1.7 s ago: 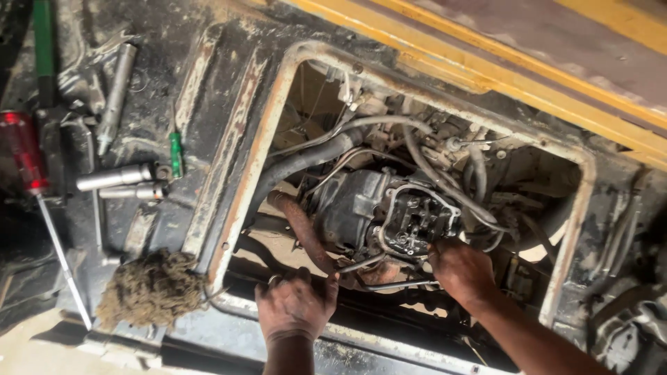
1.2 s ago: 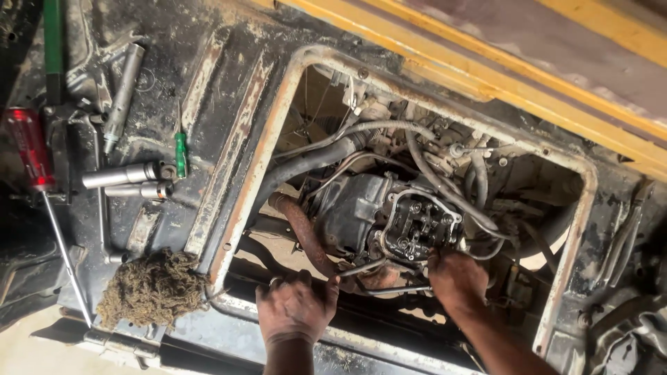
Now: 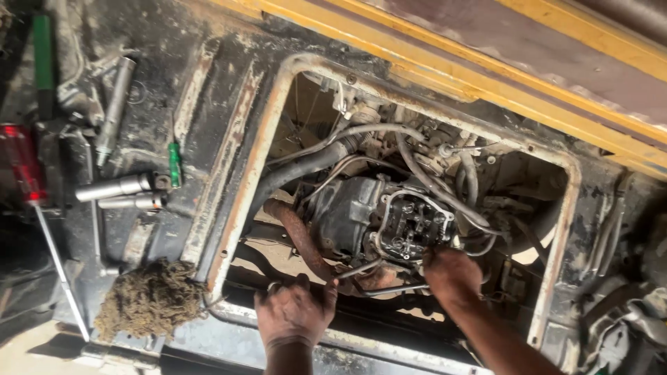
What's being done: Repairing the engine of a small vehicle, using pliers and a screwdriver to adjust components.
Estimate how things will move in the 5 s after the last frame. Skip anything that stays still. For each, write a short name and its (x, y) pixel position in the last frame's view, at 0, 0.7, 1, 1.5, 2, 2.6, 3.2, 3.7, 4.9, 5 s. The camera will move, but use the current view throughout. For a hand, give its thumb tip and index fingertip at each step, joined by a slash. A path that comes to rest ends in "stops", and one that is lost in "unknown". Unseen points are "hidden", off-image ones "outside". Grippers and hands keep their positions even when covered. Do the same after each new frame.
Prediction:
right hand: (427, 246)/(432, 269) (430, 248)/(433, 264) (427, 253)/(435, 250) (425, 250)/(428, 241) (426, 248)/(432, 267) (417, 256)/(426, 272) (416, 259)/(423, 268) (427, 255)/(433, 256) (419, 256)/(432, 271) (424, 259)/(430, 252)

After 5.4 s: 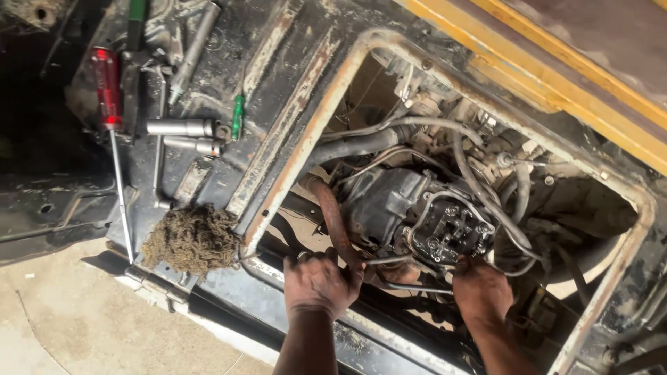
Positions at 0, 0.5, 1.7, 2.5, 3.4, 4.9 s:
left hand: (363, 268)/(324, 270) (363, 264)/(324, 262) (358, 264)/(318, 268) (358, 258)/(322, 267) (358, 259)/(319, 266) (358, 257)/(313, 263)
right hand: (463, 259)/(468, 280) (467, 262)/(467, 252) (460, 270)/(475, 251) (462, 260)/(466, 252) stops

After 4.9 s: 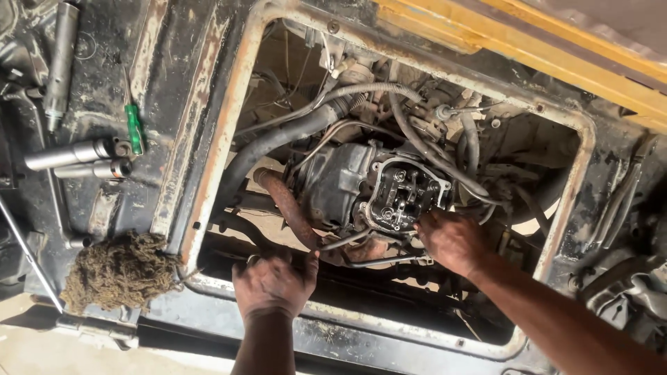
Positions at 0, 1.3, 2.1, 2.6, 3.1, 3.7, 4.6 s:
left hand: (314, 253)/(273, 270) (310, 250)/(277, 260) (301, 252)/(273, 243) (431, 231)/(387, 229) (400, 236)/(393, 224) (415, 214)/(395, 219) (389, 216)/(387, 208)
right hand: (424, 233)/(426, 221) (447, 257)/(455, 251) (451, 305)/(458, 297) (460, 310)/(462, 306) (458, 311)/(464, 316) (464, 315)/(472, 322) (464, 312)/(471, 317)

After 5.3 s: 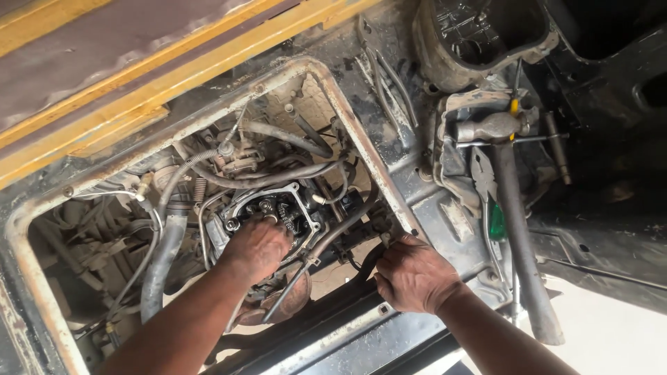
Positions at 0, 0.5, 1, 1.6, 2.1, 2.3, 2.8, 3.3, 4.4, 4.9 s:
left hand: (269, 244)/(273, 237) (281, 228)/(282, 252) (278, 247)/(275, 253) (286, 230)/(290, 259) (281, 248)/(279, 254) (272, 245)/(275, 252) (284, 233)/(283, 256) (283, 254)/(278, 263) (290, 241)/(286, 260) (283, 255)/(277, 261)

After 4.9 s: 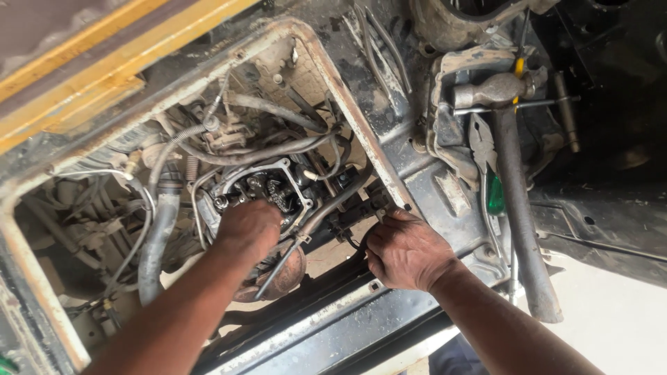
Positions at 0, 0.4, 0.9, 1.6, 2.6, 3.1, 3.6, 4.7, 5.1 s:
left hand: (268, 231)/(262, 236) (265, 207)/(278, 221) (275, 215)/(263, 229) (268, 208)/(278, 235) (271, 219)/(260, 224) (266, 233)/(265, 235) (279, 213)/(268, 227) (267, 225)/(259, 233) (272, 219)/(272, 233)

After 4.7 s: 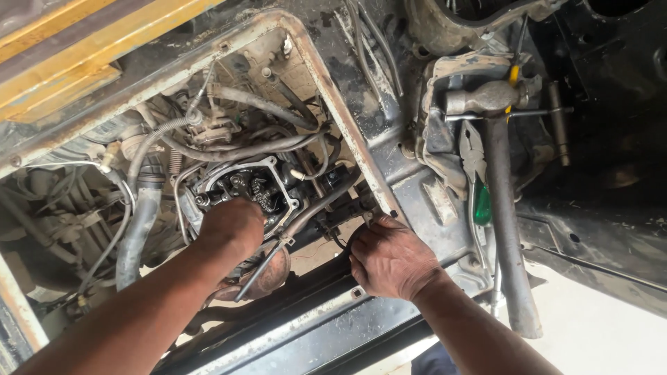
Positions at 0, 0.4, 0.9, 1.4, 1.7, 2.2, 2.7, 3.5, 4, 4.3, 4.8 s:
left hand: (254, 224)/(246, 233) (259, 219)/(259, 233) (252, 228)/(246, 234) (247, 227)/(246, 227) (262, 288)/(233, 259) outside outside outside outside outside outside
right hand: (354, 262)/(366, 254) (355, 262)/(371, 256) (356, 263)/(371, 259) (356, 262)/(365, 259) (352, 252)/(358, 239) (359, 246)/(363, 229) (358, 249)/(360, 231) (256, 234)/(253, 210) (273, 201)/(299, 198) (248, 209)/(272, 203) (256, 204)/(276, 197)

